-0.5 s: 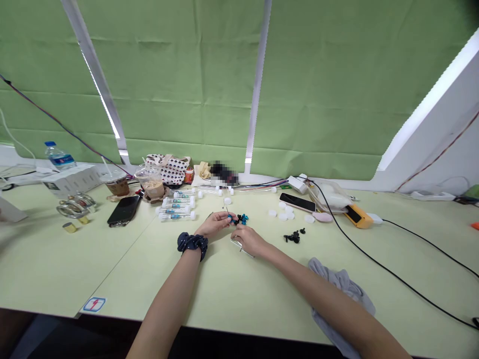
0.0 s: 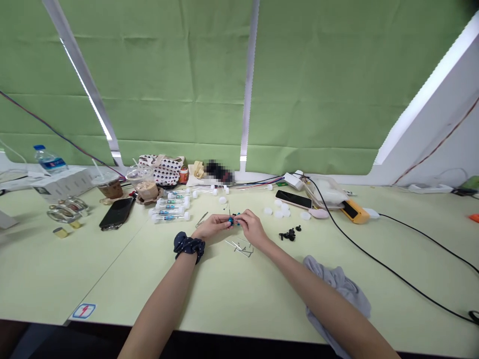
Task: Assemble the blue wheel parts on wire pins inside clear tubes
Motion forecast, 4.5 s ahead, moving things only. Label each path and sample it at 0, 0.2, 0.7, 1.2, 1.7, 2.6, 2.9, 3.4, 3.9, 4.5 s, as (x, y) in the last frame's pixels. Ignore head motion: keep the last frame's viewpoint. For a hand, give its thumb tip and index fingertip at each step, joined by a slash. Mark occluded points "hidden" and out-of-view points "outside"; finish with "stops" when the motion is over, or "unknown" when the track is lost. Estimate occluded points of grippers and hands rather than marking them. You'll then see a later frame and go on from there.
right hand: (241, 220)/(233, 220) (241, 221)/(234, 220) (242, 221)/(238, 221) stops

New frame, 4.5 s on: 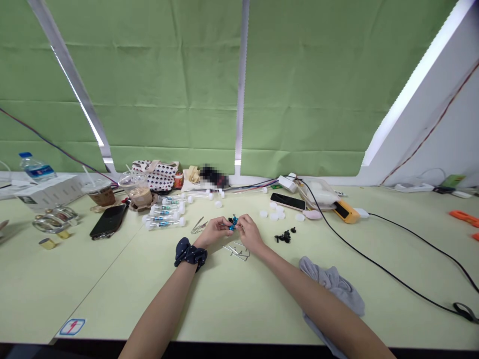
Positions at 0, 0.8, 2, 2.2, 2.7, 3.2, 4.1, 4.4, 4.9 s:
blue wheel assembly on wire pin: (232, 227) (232, 227) (213, 212) (203, 210) (212, 214) (216, 214) (234, 226) stops
small black wheel part: hidden hidden hidden hidden hidden (266, 227) (240, 227) hidden hidden
left hand: (233, 233)/(230, 228) (232, 230)/(230, 227) (210, 212)/(214, 208) (201, 210)/(204, 205) (209, 215)/(212, 210) (214, 217)/(217, 211) (232, 230)/(234, 224) stops
right hand: (239, 226)/(237, 228) (235, 227)/(236, 232) (238, 239)/(238, 239) (238, 234)/(238, 236) (278, 239)/(277, 232) (265, 224)/(266, 226) (239, 224)/(242, 225) stops

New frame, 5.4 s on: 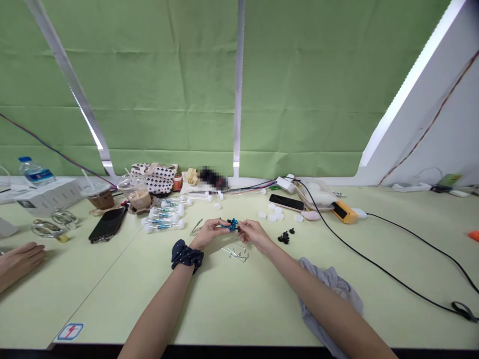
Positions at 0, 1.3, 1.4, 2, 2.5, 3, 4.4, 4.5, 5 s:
right hand: (239, 222)/(240, 228) (235, 231)/(236, 220) (236, 227)/(237, 221) (239, 222)/(235, 236) (235, 232)/(233, 229) (236, 230)/(233, 225) (239, 223)/(239, 221) (238, 223)/(239, 222) (239, 222)/(238, 226)

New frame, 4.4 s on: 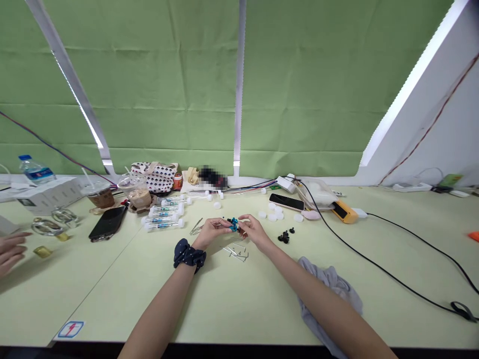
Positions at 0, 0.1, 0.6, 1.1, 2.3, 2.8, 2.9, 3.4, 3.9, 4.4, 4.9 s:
right hand: (239, 222)/(239, 220) (238, 222)/(239, 222) (239, 222)/(238, 225) (236, 232)/(237, 224) (238, 224)/(237, 232) (236, 230)/(238, 220) (237, 227)/(238, 221) (237, 226)/(238, 231) (237, 228)/(238, 216) (236, 228)/(237, 220) (236, 227)/(237, 222)

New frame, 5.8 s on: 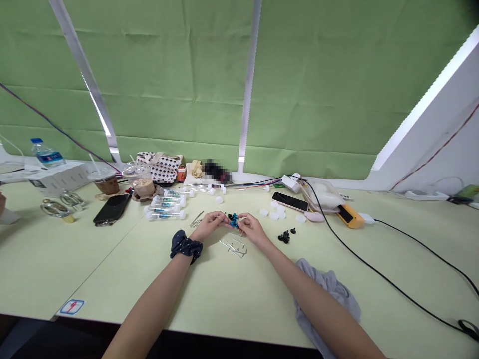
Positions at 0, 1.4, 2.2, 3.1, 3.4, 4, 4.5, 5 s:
blue wheel assembly on wire pin: (234, 222) (245, 221) (248, 209) (233, 218) (230, 221) (226, 221) (213, 209) (206, 204)
clear plastic tube: hidden hidden (213, 215) (221, 220) (221, 222) (219, 222) (210, 211) (202, 206)
left hand: (225, 216)/(228, 222) (228, 196)/(222, 197) (210, 223)/(209, 217) (211, 224)/(212, 217) (213, 226)/(215, 219) (212, 227)/(213, 220) (202, 218)/(203, 212) (196, 214)/(196, 209)
right hand: (238, 222)/(237, 219) (243, 215)/(241, 219) (258, 207)/(262, 205) (247, 212)/(243, 215) (244, 215)/(241, 220) (243, 220)/(243, 220) (229, 227)/(231, 228) (166, 302)/(168, 294)

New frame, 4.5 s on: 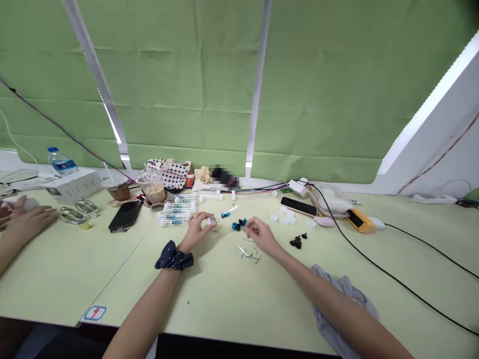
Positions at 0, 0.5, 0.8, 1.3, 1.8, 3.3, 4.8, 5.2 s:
blue wheel assembly on wire pin: (226, 214) (218, 210) (219, 209) (218, 210) (223, 210) (251, 225) (244, 222) (249, 226)
clear plastic tube: (222, 216) (214, 212) (215, 211) (214, 212) (221, 211) (249, 226) (243, 222) (248, 226)
small metal hex key: (248, 240) (248, 240) (248, 240) (248, 240) (245, 241) (265, 217) hidden hidden
left hand: (216, 223)/(216, 218) (209, 219)/(209, 215) (210, 219)/(209, 214) (210, 220)/(208, 215) (212, 218)/(212, 212) (239, 232)/(240, 228) (235, 229)/(236, 225) (241, 233)/(242, 228)
right hand: (244, 232)/(245, 233) (186, 308)/(187, 299) (193, 291)/(193, 293) (255, 235)/(253, 237) (247, 239)/(248, 241) (270, 214)/(266, 211) (272, 213)/(266, 209) (264, 216)/(260, 216)

